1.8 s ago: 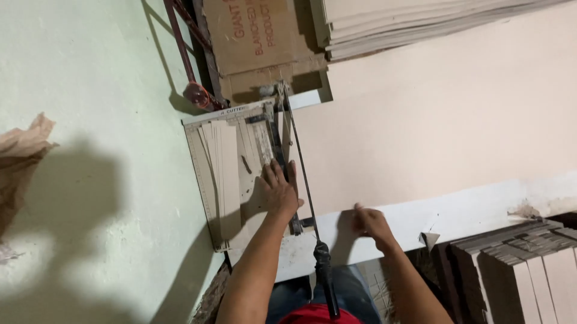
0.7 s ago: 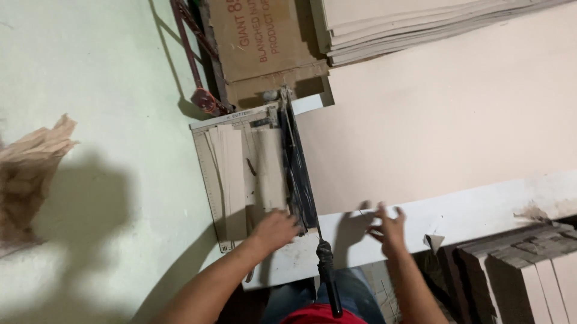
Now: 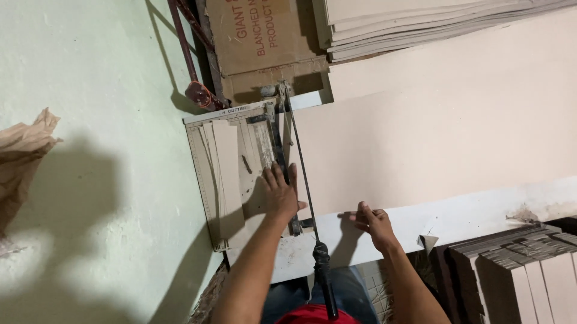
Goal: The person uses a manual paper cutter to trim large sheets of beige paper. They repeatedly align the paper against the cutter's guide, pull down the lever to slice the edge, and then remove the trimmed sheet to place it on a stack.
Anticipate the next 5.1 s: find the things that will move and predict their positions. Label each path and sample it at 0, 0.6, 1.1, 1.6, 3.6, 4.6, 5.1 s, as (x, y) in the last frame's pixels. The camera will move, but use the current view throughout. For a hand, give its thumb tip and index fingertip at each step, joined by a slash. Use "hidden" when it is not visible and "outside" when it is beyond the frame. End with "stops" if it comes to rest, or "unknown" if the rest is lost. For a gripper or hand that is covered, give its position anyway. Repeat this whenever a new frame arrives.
large beige paper sheet: (437, 144) (426, 150) stops
black-handled paper cutter lever: (317, 240) (317, 221) (315, 216) (318, 237) (318, 237) (314, 235) (314, 220)
beige paper strip: hidden (296, 159) (296, 159) (296, 169) (230, 178) hidden hidden
beige paper strip: hidden hidden hidden hidden (265, 175) (227, 175) (227, 175)
left hand: (305, 203)/(292, 165) (299, 204)/(290, 163) (302, 204)/(290, 164) (308, 214)/(305, 223) (287, 229)/(285, 234) (297, 207)/(288, 164) (294, 206)/(289, 165)
right hand: (361, 200)/(356, 213) (315, 259)/(324, 230) (319, 261)/(324, 232) (339, 241)/(334, 230) (378, 199)/(391, 206) (296, 278)/(320, 233) (315, 256)/(321, 231)

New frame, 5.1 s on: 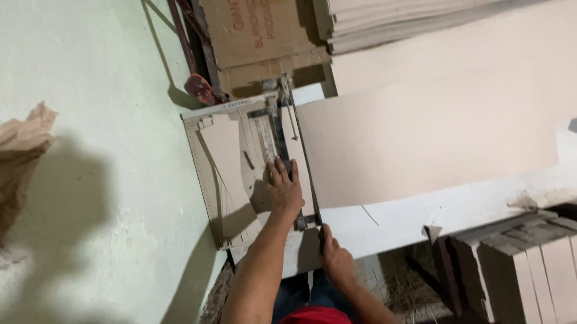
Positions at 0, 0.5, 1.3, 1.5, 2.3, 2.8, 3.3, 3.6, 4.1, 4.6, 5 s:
large beige paper sheet: (426, 140) (426, 140) (426, 140) (426, 140) (426, 140) (428, 155) (430, 159) (433, 164) (414, 139) stops
black-handled paper cutter lever: (319, 217) (326, 235) (326, 235) (324, 230) (327, 237) (327, 237) (327, 237) (327, 237) (327, 237) (321, 219) (325, 232)
beige paper strip: (298, 157) (284, 172) (231, 174) (231, 174) (231, 174) hidden hidden hidden hidden hidden hidden
beige paper strip: hidden hidden hidden hidden (287, 174) (230, 175) stops
left hand: (299, 204)/(293, 162) (291, 224)/(296, 226) (302, 207)/(293, 164) (300, 204)/(293, 163) (290, 229)/(299, 225) (265, 210)/(279, 194) (279, 196)/(285, 181) (284, 196)/(285, 179) (302, 201)/(294, 164) (302, 204)/(294, 161) (306, 212)/(309, 207)
right hand: (321, 253)/(326, 228) (377, 204)/(384, 207) (350, 212)/(351, 226) (315, 270)/(334, 228) (367, 221)/(365, 221) (385, 213)/(382, 217) (405, 223)/(408, 227) (404, 226)/(409, 234) (357, 205)/(356, 213) (319, 256)/(327, 229) (335, 254)/(336, 230)

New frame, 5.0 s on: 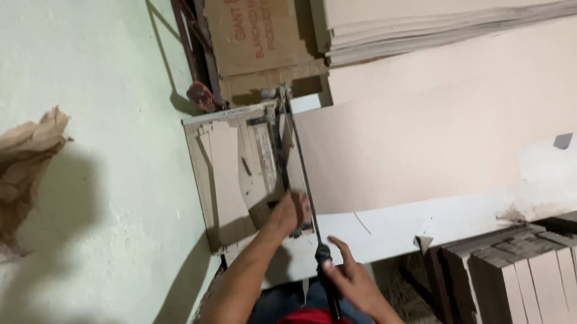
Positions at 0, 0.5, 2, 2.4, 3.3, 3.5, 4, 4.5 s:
large beige paper sheet: (408, 151) (418, 167) (408, 160) (410, 164) (393, 163) stops
black-handled paper cutter lever: (319, 241) (320, 247) (320, 247) (320, 247) (320, 247) (317, 242) (314, 224) (317, 241)
beige paper strip: (296, 167) (230, 183) (226, 184) hidden hidden hidden hidden hidden
beige paper strip: hidden hidden (291, 178) (230, 179) stops
beige paper strip: hidden hidden hidden hidden hidden hidden (298, 165) (290, 178)
left hand: (301, 221)/(305, 216) (237, 235)/(257, 220) (299, 233)/(295, 238) (242, 223)/(250, 211) (299, 211)/(290, 176) (299, 212)/(289, 172) (296, 209)/(292, 171) (301, 230)/(303, 231)
right hand: (327, 262)/(330, 239) (384, 217)/(373, 227) (357, 242)/(348, 240) (395, 214)/(398, 223) (350, 218)/(349, 232) (302, 285)/(325, 242) (318, 268)/(324, 238) (350, 242)/(345, 236)

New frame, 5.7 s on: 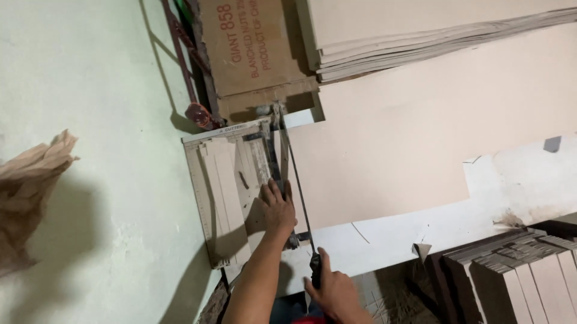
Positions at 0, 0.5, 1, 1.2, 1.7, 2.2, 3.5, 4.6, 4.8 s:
large beige paper sheet: (375, 167) (375, 167) (375, 167) (375, 167) (372, 170) (372, 168) (372, 168) (474, 182) (491, 206)
beige paper strip: hidden (292, 178) (288, 182) (249, 191) (231, 191) (231, 191) (231, 191) hidden hidden
beige paper strip: hidden hidden hidden hidden hidden hidden (256, 186) (225, 186) (227, 192)
left hand: (293, 222)/(286, 181) (295, 220)/(287, 181) (303, 230)/(301, 235) (276, 248)/(276, 253) (279, 222)/(278, 204) (292, 213)/(285, 179) (280, 254)/(274, 249) (253, 219)/(224, 202) (270, 236)/(241, 217)
right hand: (303, 280)/(321, 247) (314, 265)/(321, 241) (330, 256)/(326, 247) (374, 216)/(384, 217) (362, 223)/(357, 226) (308, 274)/(323, 242) (366, 278)/(366, 262) (529, 215)/(528, 234) outside/(576, 224)

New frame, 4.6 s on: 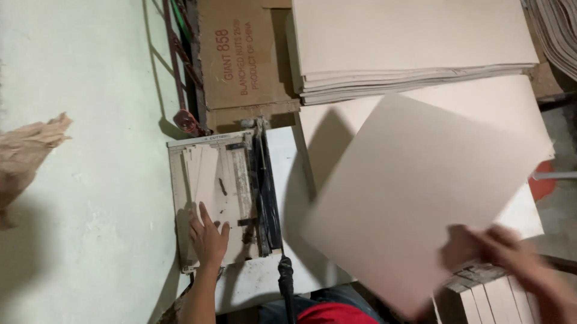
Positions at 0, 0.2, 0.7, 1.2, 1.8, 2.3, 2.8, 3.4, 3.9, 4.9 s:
large beige paper sheet: (424, 198) (440, 223) (378, 190) (376, 193) (339, 197) (334, 181) stops
beige paper strip: hidden hidden hidden hidden hidden hidden hidden (267, 188) (243, 203) (205, 193)
left hand: (227, 224)/(201, 205) (242, 242)/(216, 221) (245, 277)/(223, 256) (245, 274)/(229, 252) (255, 250)/(250, 228) (270, 224)/(263, 189) (264, 224)/(263, 187) (265, 225)/(262, 188) (256, 256)/(256, 258) (269, 227)/(264, 187)
right hand: (467, 229)/(468, 247) (513, 234)/(509, 242) (406, 183)/(408, 171) (357, 234)/(359, 240) (318, 241)/(318, 248) (313, 227)/(311, 235) (275, 290)/(290, 254) (285, 283)/(291, 253) (329, 231)/(335, 235) (301, 237)/(303, 234)

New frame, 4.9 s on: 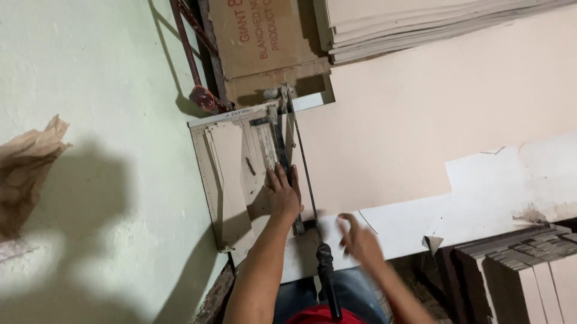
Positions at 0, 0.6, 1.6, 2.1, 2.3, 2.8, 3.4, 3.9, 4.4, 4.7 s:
large beige paper sheet: (370, 155) (370, 155) (370, 155) (370, 155) (377, 160) (362, 159) (369, 159) (369, 159) (369, 159) (371, 169)
black-handled paper cutter lever: (321, 240) (320, 220) (320, 241) (320, 241) (320, 241) (320, 241) (320, 224) (318, 227) (318, 238) (318, 238)
beige paper strip: hidden (298, 159) (287, 179) (227, 171) (226, 176) (226, 176) (226, 176) (226, 176) (226, 176) hidden
beige paper strip: hidden hidden hidden hidden hidden hidden (299, 165) (299, 165) (285, 181) (230, 176)
left hand: (301, 208)/(293, 165) (301, 207)/(294, 167) (299, 231)/(298, 234) (235, 225)/(247, 219) (241, 217)/(256, 210) (304, 210)/(292, 174) (300, 210)/(292, 168) (301, 209)/(295, 169) (277, 238)/(281, 239) (237, 230)/(237, 234)
right hand: (339, 222)/(340, 217) (318, 262)/(328, 233) (329, 224)/(327, 214) (339, 219)/(338, 219) (376, 203)/(380, 210) (351, 208)/(348, 217) (317, 262)/(324, 233) (316, 267)/(324, 235) (367, 214)/(370, 219) (382, 210)/(380, 218)

